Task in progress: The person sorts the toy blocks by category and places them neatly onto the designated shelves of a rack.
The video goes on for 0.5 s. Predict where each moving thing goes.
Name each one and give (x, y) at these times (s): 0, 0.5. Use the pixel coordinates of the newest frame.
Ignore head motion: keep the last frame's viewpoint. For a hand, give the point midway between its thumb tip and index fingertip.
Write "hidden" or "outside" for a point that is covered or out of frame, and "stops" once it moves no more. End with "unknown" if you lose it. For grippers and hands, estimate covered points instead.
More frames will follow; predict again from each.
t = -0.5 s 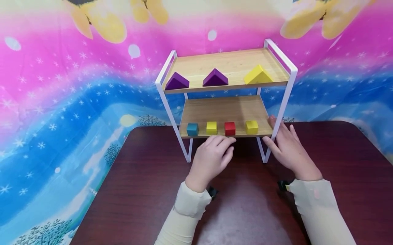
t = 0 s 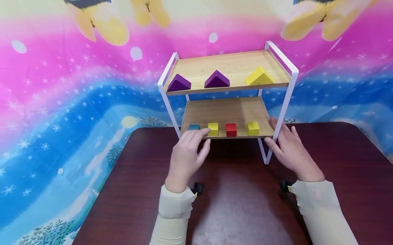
left hand: (212, 135) (179, 128)
right hand: (270, 129) (279, 127)

